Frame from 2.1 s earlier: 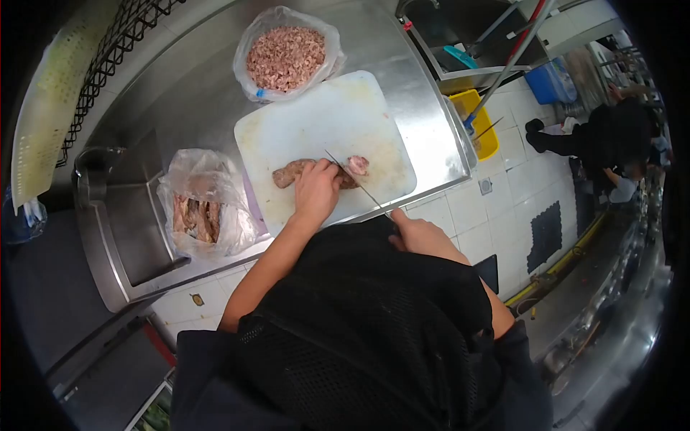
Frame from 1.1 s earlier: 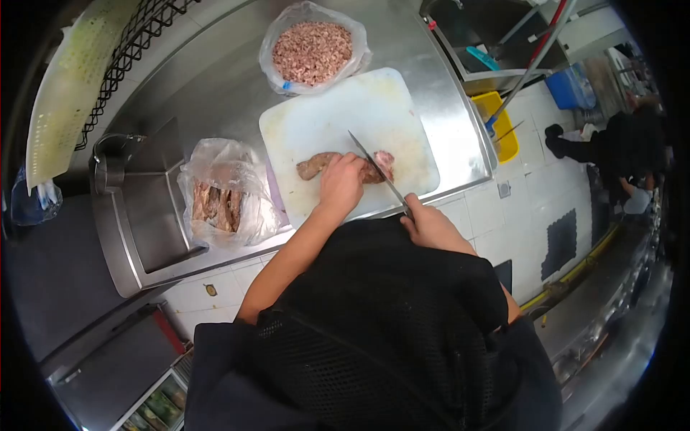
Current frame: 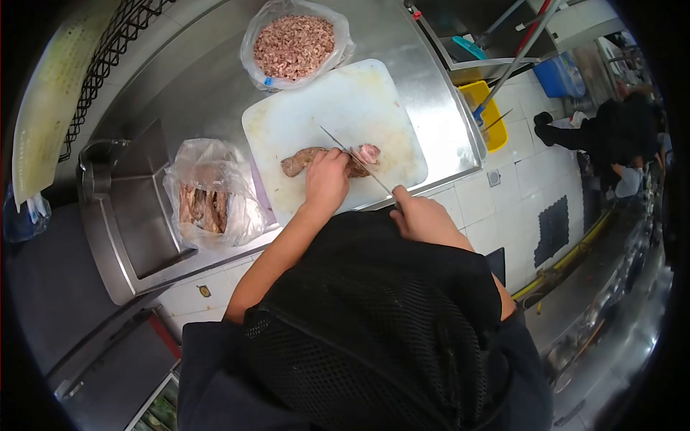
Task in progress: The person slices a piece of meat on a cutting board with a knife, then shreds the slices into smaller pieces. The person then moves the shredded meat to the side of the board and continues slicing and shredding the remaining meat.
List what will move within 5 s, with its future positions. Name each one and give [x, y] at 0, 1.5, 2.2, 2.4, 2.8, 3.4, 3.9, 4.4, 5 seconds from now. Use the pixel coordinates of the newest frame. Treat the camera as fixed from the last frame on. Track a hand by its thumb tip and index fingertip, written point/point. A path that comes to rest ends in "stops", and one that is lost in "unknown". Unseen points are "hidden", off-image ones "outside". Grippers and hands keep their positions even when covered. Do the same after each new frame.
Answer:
long serrated knife with black handle: [363, 166] [359, 165] [348, 154] [365, 155] [349, 151] [347, 154] [348, 152] [373, 145] [403, 135]
left hand: [345, 168]/[346, 161] [345, 166]/[347, 160] [344, 165]/[345, 159] [345, 168]/[348, 161] [338, 166]/[342, 156] [336, 166]/[340, 156] [339, 168]/[341, 156] [340, 169]/[342, 158] [383, 178]/[383, 171]
right hand: [395, 212]/[401, 198] [390, 205]/[398, 191] [370, 191]/[376, 181] [376, 183]/[385, 177] [373, 188]/[379, 177] [370, 193]/[377, 181] [371, 181]/[378, 171] [392, 176]/[400, 168] [417, 179]/[425, 168]

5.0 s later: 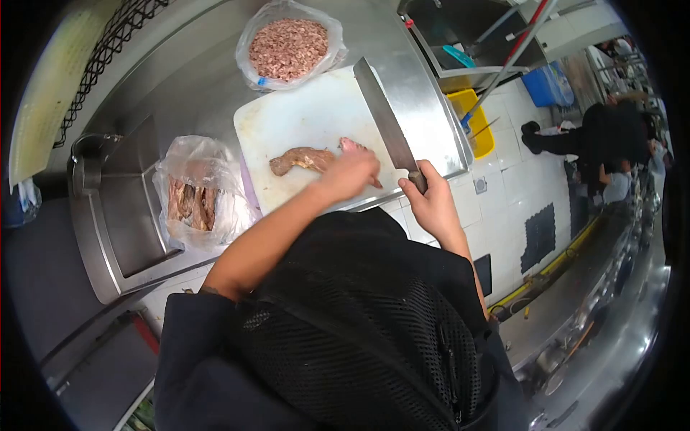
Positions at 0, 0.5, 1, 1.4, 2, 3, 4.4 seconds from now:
long serrated knife with black handle: [391, 135] [362, 168] [351, 174] [332, 149] [328, 145] [336, 159] [319, 159]
left hand: [370, 178]/[370, 172] [324, 165]/[327, 157] [325, 164]/[326, 157] [324, 166]/[326, 158] [325, 165]/[327, 156] [325, 166]/[325, 158] [353, 161]/[362, 155]
right hand: [403, 177]/[412, 167] [383, 204]/[393, 195] [378, 213]/[385, 203] [354, 187]/[362, 176] [348, 182]/[355, 173] [360, 202]/[365, 186] [369, 190]/[361, 176]

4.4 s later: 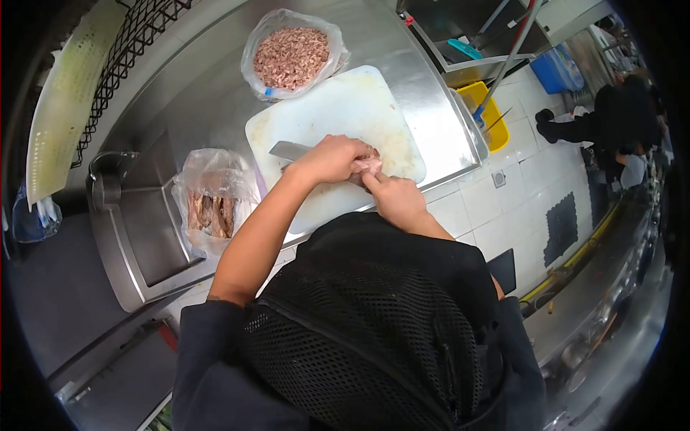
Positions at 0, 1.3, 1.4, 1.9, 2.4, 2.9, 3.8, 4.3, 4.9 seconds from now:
long serrated knife with black handle: [329, 164] [402, 147] [401, 146] [371, 170] [359, 178] [354, 155] [337, 157] [344, 151] [336, 155]
pile of pink meat slices: [367, 162] [358, 148] stops
left hand: [361, 163]/[371, 156] [379, 173]/[376, 167] [380, 167]/[374, 159] [328, 158]/[328, 152] stops
right hand: [380, 191]/[372, 177] [404, 184]/[414, 172] [405, 183]/[415, 172] [386, 208]/[397, 200] [384, 219]/[396, 208] [368, 181]/[373, 174] [360, 190]/[365, 178] [363, 184]/[369, 170] [355, 186]/[361, 174]

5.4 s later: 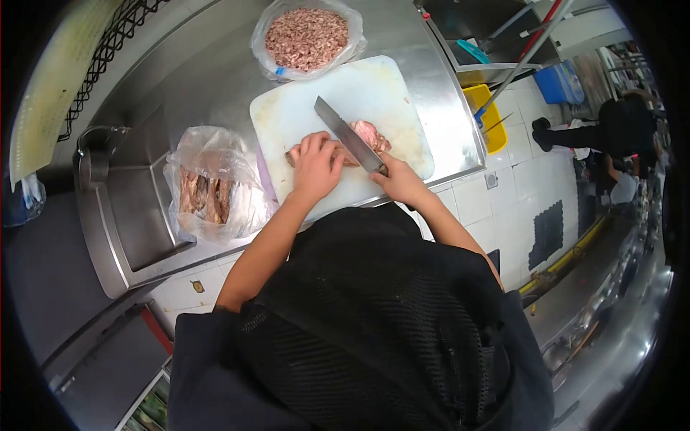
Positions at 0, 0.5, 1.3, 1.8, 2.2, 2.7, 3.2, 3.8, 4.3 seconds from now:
long serrated knife with black handle: [357, 144] [353, 154] [352, 159] [356, 141] [353, 165] [339, 142] [340, 157] [335, 145] [356, 168]
right hand: [373, 172]/[376, 156] [372, 188]/[382, 176] [375, 198]/[382, 185] [377, 177]/[381, 157] [379, 204]/[387, 192] [360, 168]/[364, 155] [369, 192]/[377, 179] [356, 171]/[359, 159] [381, 208]/[390, 196]

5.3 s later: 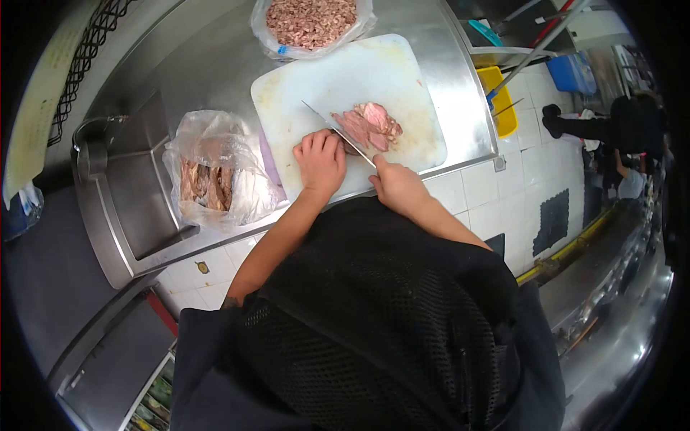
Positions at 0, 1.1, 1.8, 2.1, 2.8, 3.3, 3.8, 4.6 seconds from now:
long serrated knife with black handle: [347, 142] [362, 159] [356, 150] [360, 159] [367, 163] [357, 156] [338, 138] [356, 156]
left hand: [340, 142]/[338, 135] [338, 144]/[337, 137] [335, 144]/[334, 138] [335, 143]/[333, 136] [334, 138]/[333, 135] [334, 141]/[332, 138] [332, 142]/[331, 138] [325, 138]/[324, 135]
right hand: [372, 176]/[380, 165] [390, 203]/[397, 188] [382, 186]/[391, 175] [389, 203]/[397, 189] [397, 203]/[402, 188] [391, 195]/[399, 182] [368, 174]/[375, 162] [390, 191]/[398, 178]

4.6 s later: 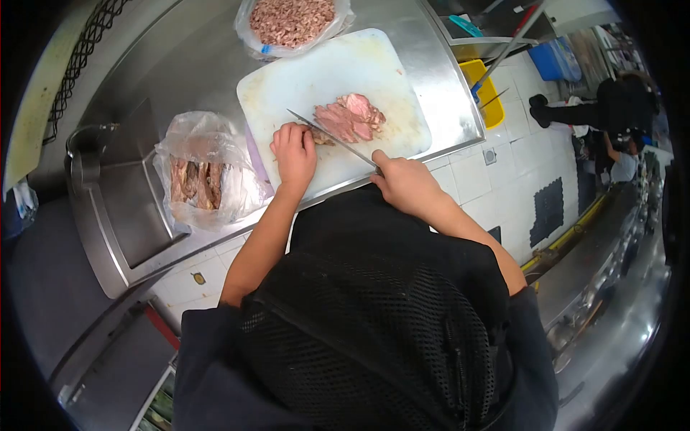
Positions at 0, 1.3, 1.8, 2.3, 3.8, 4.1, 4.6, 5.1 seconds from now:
long serrated knife with black handle: [340, 143] [342, 137] [345, 146] [338, 136] [334, 142] [324, 140] [334, 140] [321, 130]
right hand: [375, 176]/[383, 163] [365, 167]/[371, 155] [380, 187]/[386, 172] [358, 169]/[365, 163] [378, 177]/[382, 165] [361, 166]/[364, 156] [379, 175]/[382, 163] [353, 153]/[352, 143]

